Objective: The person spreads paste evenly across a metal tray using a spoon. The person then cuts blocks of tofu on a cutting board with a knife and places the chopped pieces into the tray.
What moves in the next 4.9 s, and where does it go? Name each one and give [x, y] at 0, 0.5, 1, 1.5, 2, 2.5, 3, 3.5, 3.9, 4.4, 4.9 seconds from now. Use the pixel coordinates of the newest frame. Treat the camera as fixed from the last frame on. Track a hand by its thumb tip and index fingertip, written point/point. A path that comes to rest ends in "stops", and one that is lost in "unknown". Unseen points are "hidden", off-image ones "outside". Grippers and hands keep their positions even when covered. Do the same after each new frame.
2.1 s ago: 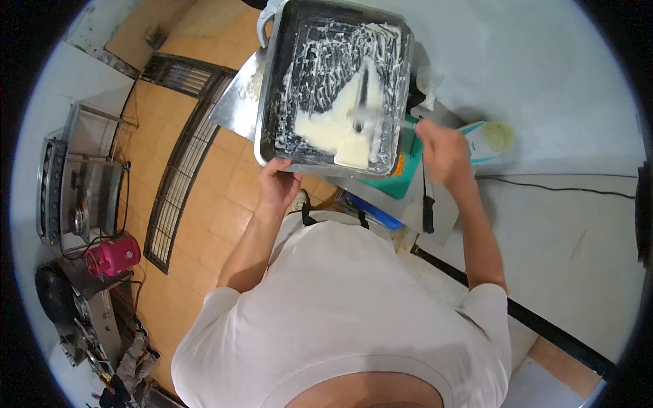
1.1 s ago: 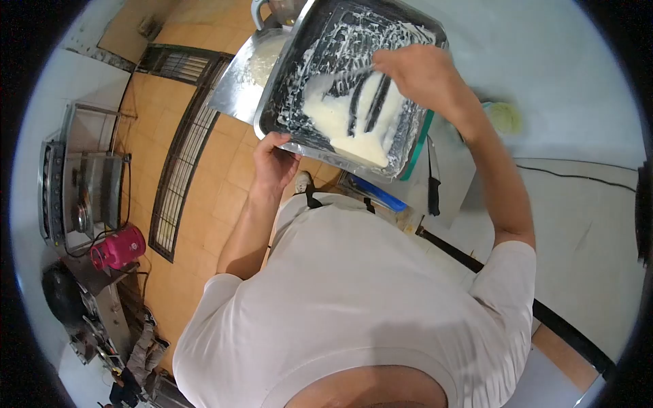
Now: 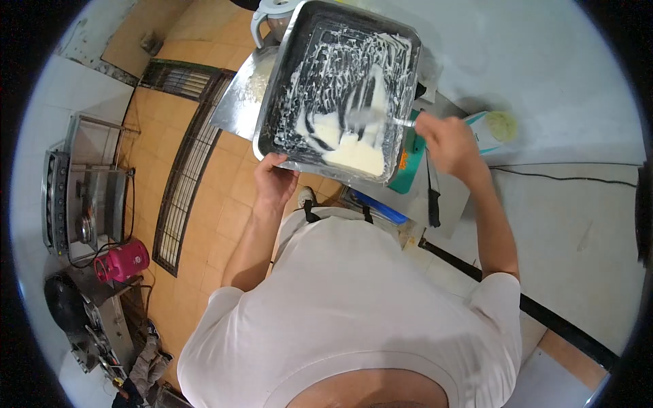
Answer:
metal spoon: [386, 119] [397, 94] [402, 82] [399, 94] [355, 116] [347, 136] [344, 104] [354, 147] [359, 148] [356, 158] [352, 156]
left hand: [280, 152]/[287, 139] [280, 162]/[287, 142] [284, 164]/[290, 144] [291, 165]/[296, 145] [284, 162]/[291, 145] [283, 160]/[290, 144] [277, 160]/[288, 145] stops
right hand: [420, 126]/[422, 126] [431, 110]/[434, 110] [433, 102]/[435, 100] [421, 119]/[427, 122] [393, 133]/[391, 128] [388, 131]/[388, 133] [384, 110]/[387, 111] [393, 150]/[396, 149] [380, 168]/[386, 166] [422, 194]/[430, 189] [403, 202]/[439, 186]

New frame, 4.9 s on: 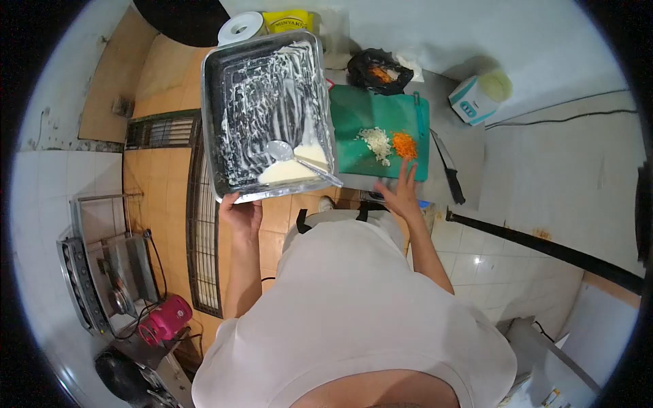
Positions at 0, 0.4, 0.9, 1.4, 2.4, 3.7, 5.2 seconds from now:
metal tray with white paste: [269, 114] [270, 117] [274, 119] [207, 143] [348, 105] [400, 127] [398, 122]
metal spoon: [303, 163] [304, 167] [303, 169] [248, 181] [362, 156] [413, 161] [411, 158]
black-handled knife: [448, 167] [448, 167] [388, 130] [408, 141] [450, 113] [450, 122] [284, 116]
large white tofu block: hidden hidden hidden [266, 82] [266, 82] [266, 82] [253, 94]
left hand: [232, 191]/[238, 173] [233, 196]/[237, 175] [231, 195]/[238, 180] [194, 228]/[192, 209] [292, 153]/[305, 142] [373, 164]/[361, 150] [258, 105]/[255, 90]
right hand: [377, 185]/[408, 157] [383, 166]/[401, 145] [392, 156]/[399, 146] [418, 169]/[432, 159] [425, 143]/[430, 150] [436, 145]/[439, 147] [305, 146]/[310, 153]

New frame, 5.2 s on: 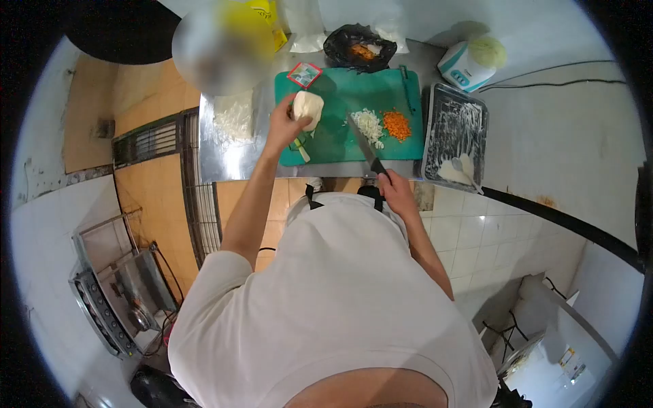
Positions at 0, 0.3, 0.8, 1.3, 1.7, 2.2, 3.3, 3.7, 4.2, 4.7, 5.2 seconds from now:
black-handled knife: [368, 151] [366, 149] [366, 150] [357, 144] [351, 138] [354, 150] [393, 140] [402, 154] [410, 155] stops
large white tofu block: [307, 108] [302, 140] [314, 141] [317, 141] [322, 139] [321, 139] [322, 128] stops
left hand: [310, 120]/[299, 97] [305, 148]/[290, 126] [317, 153]/[301, 132] [322, 153]/[308, 131] [324, 152]/[317, 129] [324, 153]/[314, 131] [377, 126]/[366, 120] [388, 111]/[385, 112] [382, 119]/[377, 115] [379, 120]/[376, 119] [376, 123]/[377, 120]
right hand: [380, 176]/[380, 180] [379, 166]/[382, 167] [383, 173]/[388, 172] [364, 170]/[371, 169] [357, 164]/[364, 166] [365, 177]/[372, 177] [402, 167]/[394, 172] [414, 183]/[407, 187] [421, 182]/[415, 188] stops

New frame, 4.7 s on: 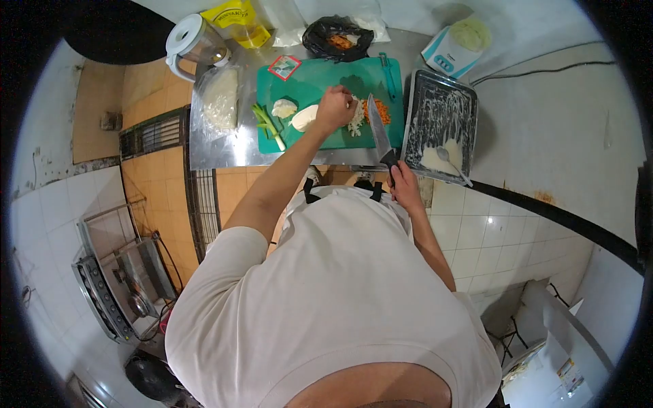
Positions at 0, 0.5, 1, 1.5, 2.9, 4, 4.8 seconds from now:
black-handled knife: [382, 138] [382, 138] [359, 133] [318, 125] [325, 135] [361, 130] [349, 130]
large white tofu block: [304, 117] [304, 117] [312, 116] [315, 115] [310, 118] [270, 85] [267, 86]
left hand: [354, 107]/[351, 106] [351, 110]/[352, 107] [314, 119]/[305, 104] [309, 125]/[299, 111] [307, 130]/[298, 112] [277, 90]/[265, 71] [324, 113]/[315, 104]
right hand: [393, 166]/[389, 171] [392, 165]/[389, 170] [371, 162]/[374, 153] [338, 161]/[332, 134] [346, 168]/[338, 141] [367, 162]/[371, 139] [360, 156]/[358, 129]

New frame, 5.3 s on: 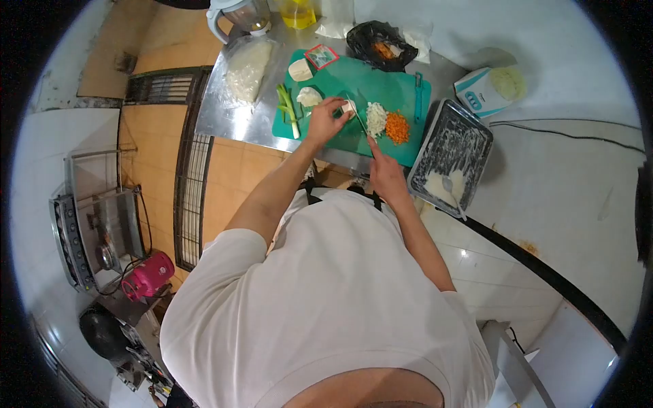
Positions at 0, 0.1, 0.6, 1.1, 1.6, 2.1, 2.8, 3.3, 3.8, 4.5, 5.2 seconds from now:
black-handled knife: [362, 125] [363, 126] [360, 123] [357, 123] [357, 130] [353, 119] [354, 124] [351, 126] [350, 134] [366, 146] [397, 141]
small white tofu chunk: [348, 108] [348, 109] [346, 108] [344, 108] [342, 109] [343, 108] [345, 110] [341, 110] [335, 115] stops
right hand: [372, 162]/[371, 135] [373, 162]/[371, 136] [370, 158]/[368, 132] [367, 154]/[365, 128] [364, 161]/[364, 138] [365, 160]/[364, 132] [365, 159]/[363, 131] [361, 163]/[361, 137] [361, 168]/[356, 144] [385, 183]/[374, 161] [402, 183]/[402, 156]

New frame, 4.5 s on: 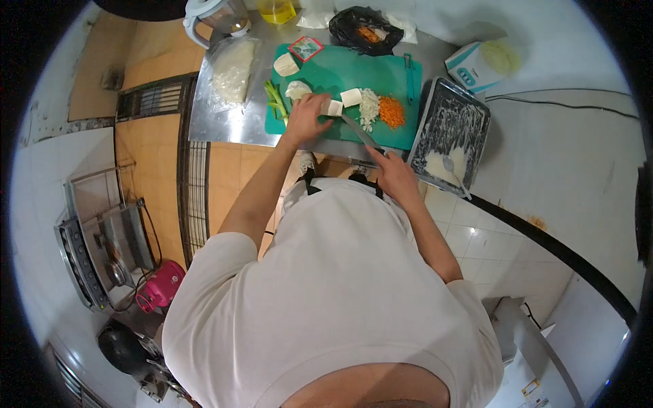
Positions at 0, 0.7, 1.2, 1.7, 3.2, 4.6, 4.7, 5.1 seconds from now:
black-handled knife: [360, 134] [391, 125] [391, 126] [399, 129] [376, 129] [352, 125] stops
small white tofu chunk: [332, 108] [330, 106] [326, 105] hidden [330, 103] [327, 77] stops
square white tofu slice: [351, 97] [351, 97] [351, 97] [352, 95] [337, 111] stops
left hand: [330, 120]/[329, 98] [327, 117]/[321, 99] [327, 115]/[320, 94] [348, 99]/[349, 89] [328, 112]/[323, 94] [327, 122]/[321, 93] stops
right hand: [384, 169]/[371, 148] [401, 168]/[398, 140] [401, 168]/[399, 143] [405, 174]/[406, 147] [385, 170]/[384, 143] [361, 168]/[361, 141] stops

